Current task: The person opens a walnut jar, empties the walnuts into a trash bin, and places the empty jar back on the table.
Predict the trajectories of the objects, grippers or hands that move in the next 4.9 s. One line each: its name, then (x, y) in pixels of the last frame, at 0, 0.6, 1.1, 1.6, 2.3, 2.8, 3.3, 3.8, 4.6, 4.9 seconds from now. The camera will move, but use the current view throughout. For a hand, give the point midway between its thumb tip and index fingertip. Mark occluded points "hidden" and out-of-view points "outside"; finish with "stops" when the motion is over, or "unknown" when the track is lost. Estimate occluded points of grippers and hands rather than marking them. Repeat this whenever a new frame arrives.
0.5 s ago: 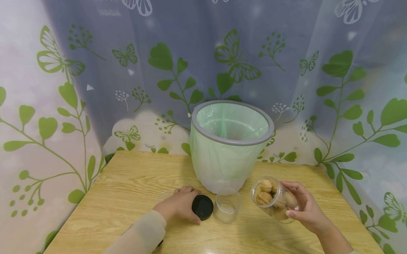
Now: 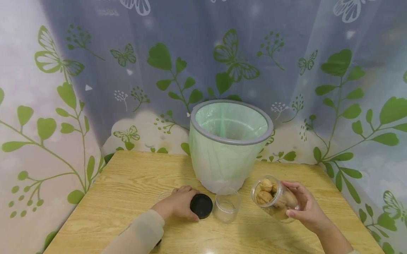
clear plastic walnut jar: (275, 199) (277, 198) (279, 197) (277, 197) (277, 197) (276, 196) (276, 196) (276, 196) (281, 193) (285, 185)
bunch of walnuts: (273, 197) (275, 196) (276, 195) (275, 195) (275, 195) (273, 193) (273, 194) (273, 194) (279, 191) (284, 183)
left hand: (200, 202) (199, 197) (198, 190) (194, 177) (196, 144) (203, 127) (211, 124) (215, 125) stops
right hand: (280, 191) (281, 190) (283, 190) (282, 190) (281, 190) (280, 189) (280, 189) (280, 189) (285, 184) (290, 178)

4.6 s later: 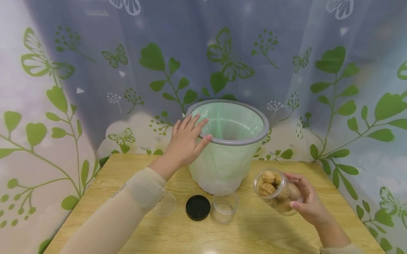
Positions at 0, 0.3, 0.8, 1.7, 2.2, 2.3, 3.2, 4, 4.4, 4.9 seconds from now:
clear plastic walnut jar: (278, 193) (282, 184) (286, 171) (293, 140) (290, 127) (289, 125) (282, 117) (276, 114) (273, 109) (272, 115)
bunch of walnuts: (276, 190) (281, 183) (285, 170) (292, 140) (289, 127) (288, 125) (281, 117) (274, 114) (271, 109) (267, 115)
right hand: (282, 183) (286, 177) (292, 166) (297, 136) (293, 123) (292, 121) (282, 111) (272, 109) (268, 105) (266, 111)

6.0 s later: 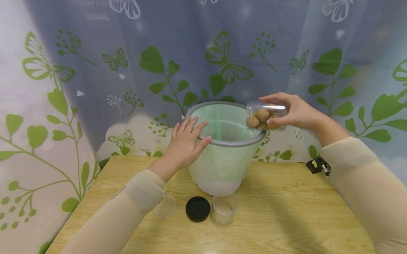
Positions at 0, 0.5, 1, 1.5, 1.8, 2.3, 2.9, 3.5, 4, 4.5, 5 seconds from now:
clear plastic walnut jar: (268, 116) (270, 113) (268, 115) (269, 110) (266, 108) (265, 109) (264, 112) (267, 107) (265, 115) stops
bunch of walnuts: (263, 119) (262, 117) (262, 122) (268, 117) (266, 114) (262, 117) (250, 121) hidden hidden hidden hidden

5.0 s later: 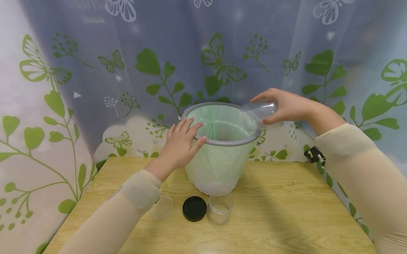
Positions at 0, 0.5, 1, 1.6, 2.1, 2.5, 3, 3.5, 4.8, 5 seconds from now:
clear plastic walnut jar: (259, 114) (261, 115) (264, 116) (267, 117) (268, 118) (272, 122) (275, 128) (279, 133) (278, 162) (277, 165)
right hand: (253, 114) (253, 114) (256, 114) (259, 114) (260, 115) (265, 120) (269, 125) (273, 130) (276, 157) (275, 160)

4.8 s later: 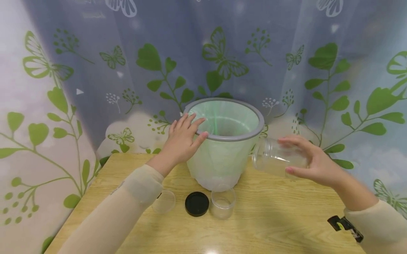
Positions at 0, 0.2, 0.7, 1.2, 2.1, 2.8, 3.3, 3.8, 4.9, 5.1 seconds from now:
clear plastic walnut jar: (280, 158) (278, 161) (275, 170) (272, 175) (266, 188) (265, 188) (262, 191) (260, 194) (256, 198) (256, 198)
right hand: (278, 153) (277, 156) (274, 163) (270, 169) (265, 178) (264, 176) (261, 180) (261, 184) (258, 189) (258, 188)

